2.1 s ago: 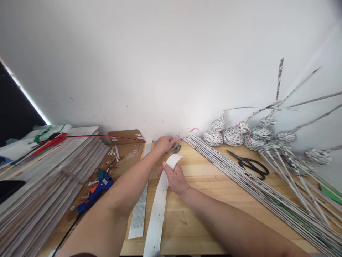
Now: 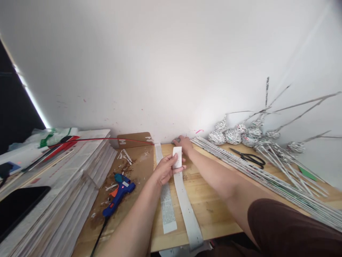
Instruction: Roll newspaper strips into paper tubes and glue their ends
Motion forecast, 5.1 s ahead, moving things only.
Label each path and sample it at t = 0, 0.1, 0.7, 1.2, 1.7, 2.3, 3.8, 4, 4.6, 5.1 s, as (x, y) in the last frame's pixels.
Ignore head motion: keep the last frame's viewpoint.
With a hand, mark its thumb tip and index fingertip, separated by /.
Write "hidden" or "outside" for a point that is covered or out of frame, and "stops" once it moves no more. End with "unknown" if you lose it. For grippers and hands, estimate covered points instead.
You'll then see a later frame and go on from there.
left hand: (178, 154)/(181, 155) (178, 155)/(182, 155) (178, 156)/(182, 157) (179, 156)/(181, 157) (179, 156)/(181, 157) (179, 156)/(181, 157) (180, 156)/(181, 155) (180, 157)/(181, 156) (190, 162)/(190, 160) (189, 160)/(190, 162)
right hand: (174, 140)/(178, 138) (174, 144)/(178, 140) (177, 142)/(178, 142) (175, 144)/(182, 140) (178, 144)/(175, 140) (178, 151)/(176, 146) (180, 143)/(180, 143) (181, 142)/(182, 142) (189, 158)/(186, 163) (191, 160)/(188, 167)

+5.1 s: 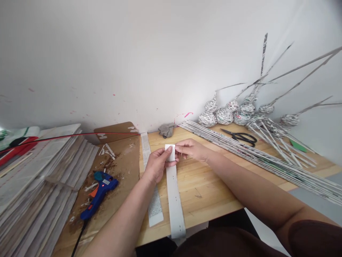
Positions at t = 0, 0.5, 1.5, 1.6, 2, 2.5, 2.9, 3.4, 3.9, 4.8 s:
right hand: (176, 148)/(174, 155) (175, 148)/(172, 153) (172, 154)/(172, 152) (172, 152)/(171, 152) (168, 158)/(174, 152) (178, 138)/(172, 142) (174, 147)/(172, 153) (175, 148)/(173, 155) (175, 147)/(174, 153) (173, 148)/(175, 151)

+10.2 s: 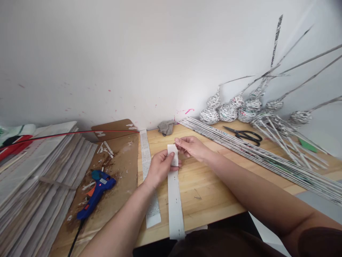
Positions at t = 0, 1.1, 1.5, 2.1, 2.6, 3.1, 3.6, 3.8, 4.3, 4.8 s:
left hand: (177, 153)/(179, 155) (177, 153)/(179, 153) (180, 156)/(180, 156) (179, 154)/(181, 156) (179, 154)/(181, 158) (180, 156)/(181, 158) (179, 154)/(181, 155) (180, 157)/(181, 157) (182, 159)/(181, 160) (180, 155)/(184, 159)
right hand: (175, 140)/(178, 149) (174, 146)/(176, 149) (171, 144)/(178, 150) (173, 148)/(174, 153) (171, 147)/(176, 151) (174, 150)/(176, 153) (174, 148)/(176, 152) (173, 148)/(175, 151) (170, 150)/(178, 152) (169, 152)/(176, 151)

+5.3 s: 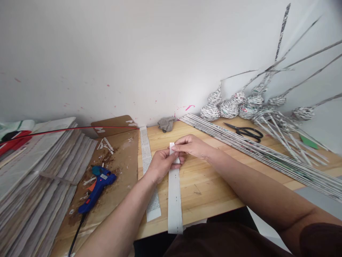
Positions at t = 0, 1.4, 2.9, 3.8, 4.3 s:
left hand: (181, 151)/(184, 154) (184, 154)/(188, 156) (170, 146)/(175, 142) (183, 154)/(187, 155) (187, 155)/(192, 156)
right hand: (173, 149)/(177, 154) (171, 150)/(177, 151) (175, 148)/(175, 149) (173, 147)/(168, 150) (172, 147)/(177, 150)

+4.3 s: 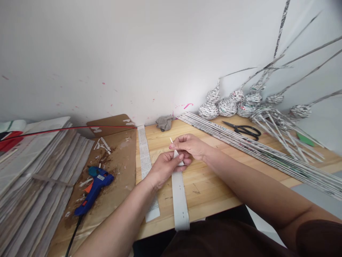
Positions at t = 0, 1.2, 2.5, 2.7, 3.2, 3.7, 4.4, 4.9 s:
right hand: (170, 147)/(176, 149) (172, 146)/(172, 149) (172, 145)/(176, 148) (173, 147)/(176, 149) (173, 148)/(172, 152) (174, 146)/(177, 148) (174, 147)/(176, 149) (167, 132)/(167, 137)

